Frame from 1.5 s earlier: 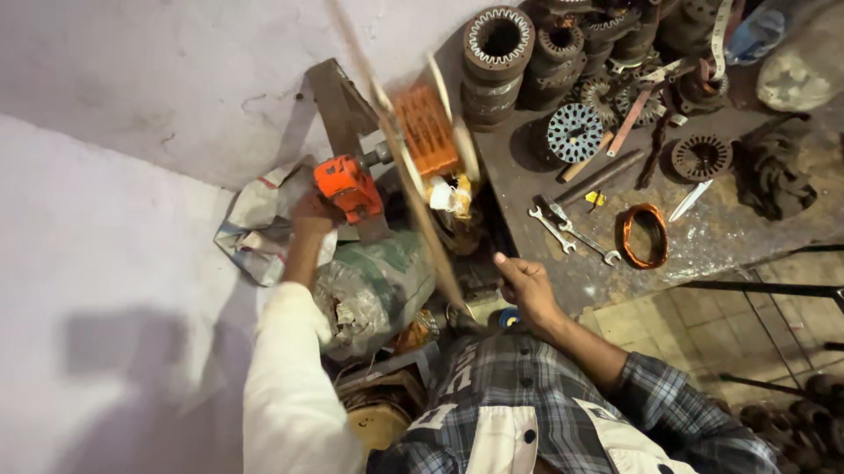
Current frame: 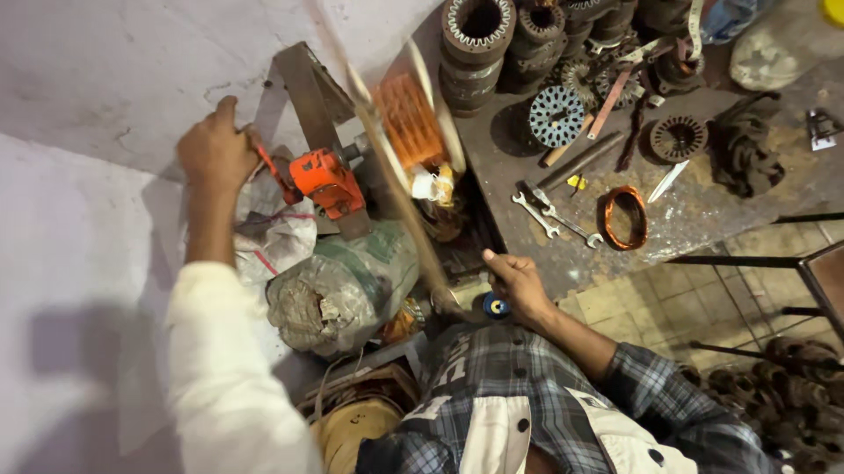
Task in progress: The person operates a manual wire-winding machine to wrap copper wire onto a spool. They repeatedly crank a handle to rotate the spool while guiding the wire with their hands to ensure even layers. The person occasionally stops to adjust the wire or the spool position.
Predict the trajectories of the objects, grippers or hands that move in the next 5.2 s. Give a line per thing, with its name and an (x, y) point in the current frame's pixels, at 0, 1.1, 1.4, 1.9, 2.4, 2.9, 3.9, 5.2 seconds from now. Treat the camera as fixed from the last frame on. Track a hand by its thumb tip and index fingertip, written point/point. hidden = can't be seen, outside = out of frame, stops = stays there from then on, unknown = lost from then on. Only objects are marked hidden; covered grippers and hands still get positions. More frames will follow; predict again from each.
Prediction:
orange crank handle: (264, 155) (299, 206) (271, 218) (302, 206) (264, 158) (306, 229) (265, 213) (308, 214)
copper wire spool with wooden bar: (409, 121) (401, 106) (412, 124) (400, 112) (409, 122) stops
left hand: (257, 126)/(237, 101) (328, 208)/(308, 206) (270, 222)/(261, 198) (326, 213)/(307, 206) (264, 129)/(232, 95) (319, 258)/(310, 249) (260, 208)/(241, 157) (328, 222)/(313, 220)

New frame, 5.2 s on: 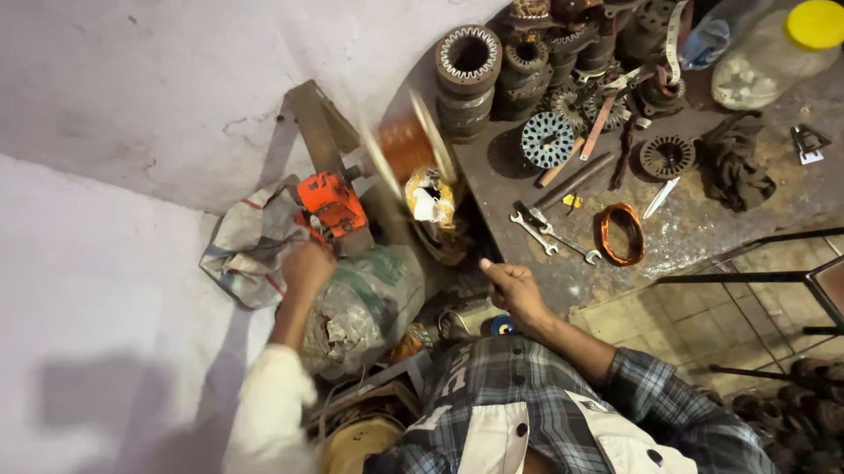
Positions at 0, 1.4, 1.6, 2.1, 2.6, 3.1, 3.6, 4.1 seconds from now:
orange crank handle: (315, 237) (293, 204) (315, 241) (288, 184) (286, 232) (313, 227) (279, 187) (313, 243)
left hand: (334, 245)/(319, 243) (306, 173)/(296, 172) (333, 254)/(322, 254) (287, 158)/(265, 132) (276, 245)/(271, 220) (321, 220)/(318, 221) (269, 160)/(235, 124) (333, 273)/(320, 263)

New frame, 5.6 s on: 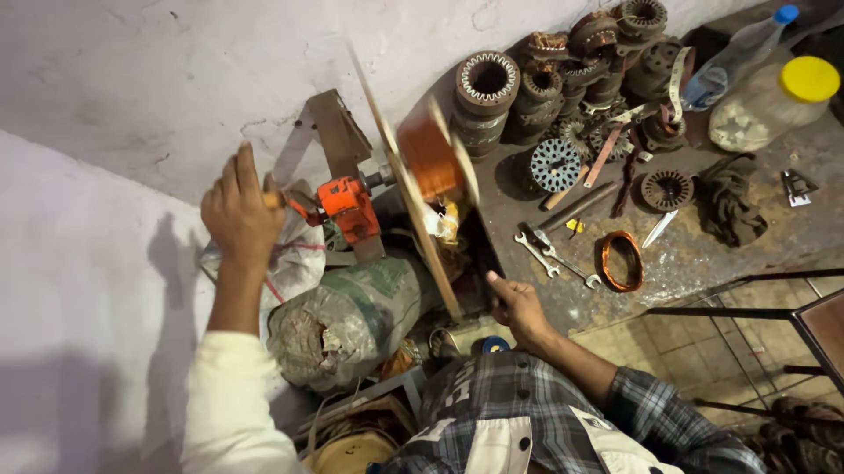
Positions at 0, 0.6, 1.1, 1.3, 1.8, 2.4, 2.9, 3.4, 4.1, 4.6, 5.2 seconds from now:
orange crank handle: (287, 203) (314, 208) (328, 237) (328, 240) (336, 261) stops
copper wire spool with wooden bar: (430, 158) (427, 160) (432, 153) (425, 143) (434, 159) (431, 154) (428, 151) (432, 148) (436, 141) stops
left hand: (271, 176)/(244, 142) (326, 196)/(321, 172) (340, 249)/(330, 244) (344, 261)/(309, 226) (395, 250)/(441, 228) (414, 185)/(387, 151) (428, 203)/(400, 165) (453, 226)/(451, 224) (417, 179)/(417, 155) (409, 171)/(418, 143) (414, 176)/(433, 147)
right hand: (494, 276)/(503, 303) (490, 267)/(499, 297) (482, 241)/(492, 270) (483, 236)/(494, 263) (477, 252)/(490, 272) (501, 232)/(498, 210) (523, 329)/(518, 347) (479, 229)/(479, 222) (494, 159)/(485, 154) (485, 158)/(476, 154) (478, 164)/(469, 162)

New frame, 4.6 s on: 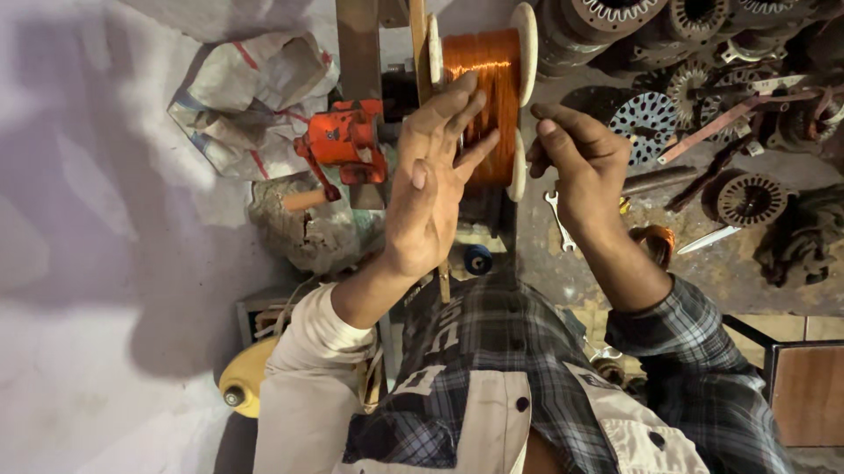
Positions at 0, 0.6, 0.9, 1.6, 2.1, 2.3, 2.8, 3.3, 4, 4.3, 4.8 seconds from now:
left hand: (422, 172)/(454, 106) (428, 179)/(474, 119) (426, 175)/(479, 119) (430, 176)/(480, 121) (504, 152)/(493, 115) (503, 132)/(500, 121) (515, 125)/(509, 116) (497, 147)/(489, 133) (431, 27)/outside (436, 27)/outside (434, 31)/outside
right hand: (547, 126)/(536, 112) (534, 132)/(523, 121) (533, 133)/(522, 134) (535, 127)/(526, 126) (518, 135)/(509, 129) (534, 123)/(532, 125) (521, 131)/(531, 111) (530, 121)/(526, 116) (544, 120)/(540, 120) (554, 111)/(549, 108) (552, 111)/(549, 117)

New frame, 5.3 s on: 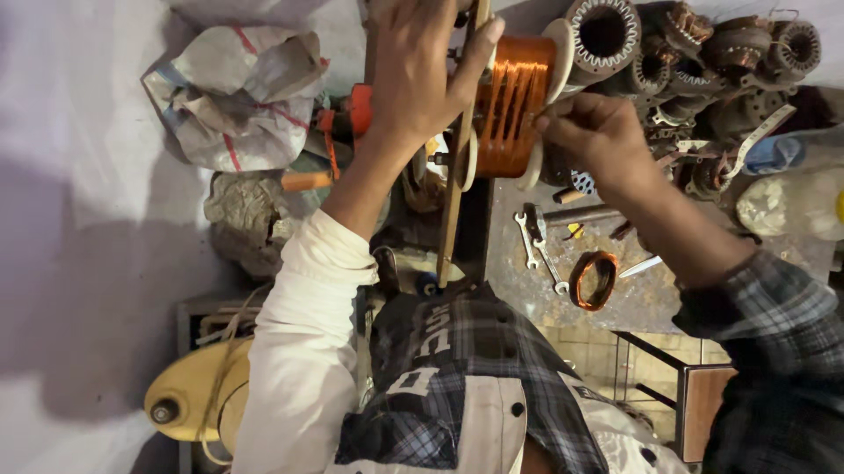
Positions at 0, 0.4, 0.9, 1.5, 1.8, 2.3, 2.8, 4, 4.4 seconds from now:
copper wire spool with wooden bar: (513, 107) (510, 102) (500, 97) (496, 98) (499, 97) (501, 96) (484, 79) (483, 103) (483, 110)
left hand: (495, 30)/outside (538, 129)/(541, 100) (526, 118)/(524, 104) (518, 119)/(517, 103) (514, 115)/(521, 96) (513, 117)/(526, 98) (509, 125)/(516, 90) unknown
right hand: (546, 121)/(539, 123) (551, 132)/(550, 112) (544, 122)/(546, 106) (543, 120)/(547, 104) (543, 125)/(546, 110) (546, 127)/(548, 111) (500, 135)/(504, 103) (537, 215)/(540, 211) (537, 202)/(561, 175)

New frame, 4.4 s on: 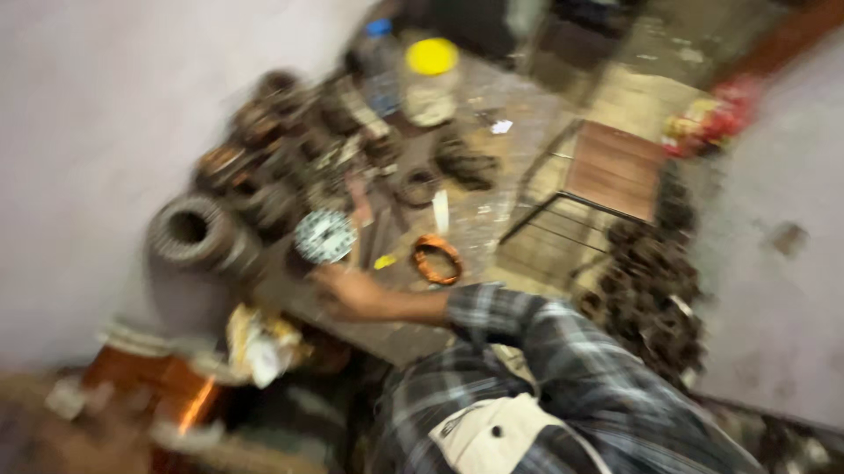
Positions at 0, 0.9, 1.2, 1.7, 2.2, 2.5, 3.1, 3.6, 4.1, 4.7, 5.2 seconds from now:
copper wire spool with wooden bar: (152, 391) (149, 372) (148, 370) (149, 367) (132, 383) (153, 390) (144, 402) (152, 399) (161, 409) (158, 396) (171, 408)
left hand: (144, 373)/(75, 364) (27, 450)/(4, 416) (26, 447)/(6, 411) (31, 435)/outside (80, 460)/(83, 409) (156, 442)/(148, 378) (153, 419)/(133, 377) (120, 464)/(81, 400) outside/(169, 384) outside/(197, 389) outside/(171, 380)
right hand: (324, 305)/(307, 278) (200, 350)/(199, 343) (194, 353)/(194, 347) (197, 369)/(187, 334) (183, 450)/(174, 374) (172, 473)/(187, 383) (184, 437)/(168, 396) (290, 389)/(284, 363) outside/(212, 405) (226, 473)/(224, 406) outside/(218, 406)

